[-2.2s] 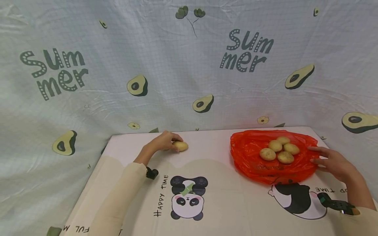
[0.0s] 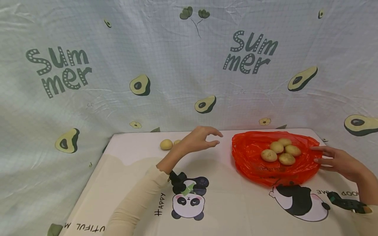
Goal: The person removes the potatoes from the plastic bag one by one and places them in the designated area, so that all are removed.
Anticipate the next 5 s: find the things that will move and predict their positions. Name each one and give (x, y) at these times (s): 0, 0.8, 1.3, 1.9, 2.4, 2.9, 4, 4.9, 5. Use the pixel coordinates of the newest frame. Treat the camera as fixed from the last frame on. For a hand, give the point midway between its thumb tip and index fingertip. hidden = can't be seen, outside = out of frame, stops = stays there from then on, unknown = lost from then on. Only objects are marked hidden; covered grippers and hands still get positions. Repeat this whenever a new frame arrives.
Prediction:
left hand: (218, 140) (232, 141) (241, 144) (248, 143) (256, 138) (262, 136) (270, 148) (267, 152) (267, 152)

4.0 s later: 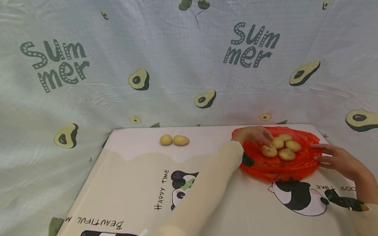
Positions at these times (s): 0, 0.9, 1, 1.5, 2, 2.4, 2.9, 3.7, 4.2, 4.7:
round yellow potato: (269, 151) (269, 149) (269, 149) (269, 146) (268, 143) (264, 141) (255, 139) (239, 141) (230, 141) (220, 141)
left hand: (270, 144) (267, 148) (267, 148) (269, 147) (269, 145) (268, 143) (258, 141) (241, 142) (231, 142) (220, 140)

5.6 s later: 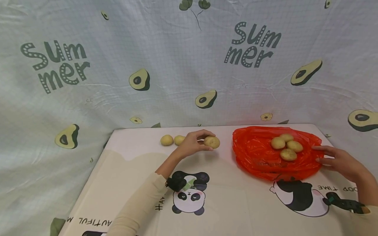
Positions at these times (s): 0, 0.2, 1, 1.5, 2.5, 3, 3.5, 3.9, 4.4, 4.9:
round yellow potato: (212, 142) (211, 142) (209, 143) (206, 140) (196, 136) (198, 137) stops
left hand: (211, 143) (210, 143) (210, 144) (206, 141) (196, 138) stops

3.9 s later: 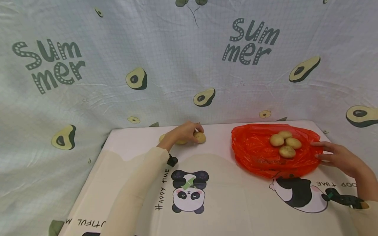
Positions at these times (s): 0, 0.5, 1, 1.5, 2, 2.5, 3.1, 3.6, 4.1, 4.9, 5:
left hand: (198, 138) (197, 138) (196, 139) (202, 133) (225, 134) (246, 139) (267, 130) (276, 130) (282, 137) (289, 153) (289, 154)

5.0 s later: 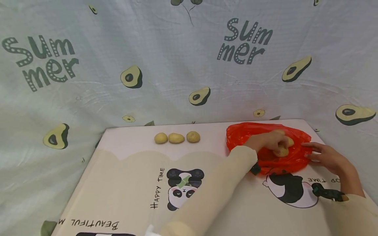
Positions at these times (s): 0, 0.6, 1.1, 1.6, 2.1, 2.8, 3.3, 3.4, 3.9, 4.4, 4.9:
brownish yellow potato: (282, 151) (282, 155) (282, 153) (287, 141) (282, 124) (257, 133) (242, 129) (238, 130) (226, 130) (212, 133) (197, 137)
left hand: (282, 152) (283, 157) (282, 156) (284, 144) (281, 131) (259, 137) (246, 133) (242, 134) (229, 133) (216, 135) (200, 141)

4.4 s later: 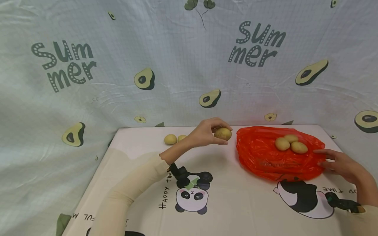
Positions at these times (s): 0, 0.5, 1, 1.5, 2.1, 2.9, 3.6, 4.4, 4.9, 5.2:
brownish yellow potato: (223, 134) (207, 139) (188, 141) (180, 143) (177, 145) (169, 144) (168, 147) stops
left hand: (227, 137) (211, 142) (191, 143) (184, 144) (180, 146) (173, 145) (168, 147) stops

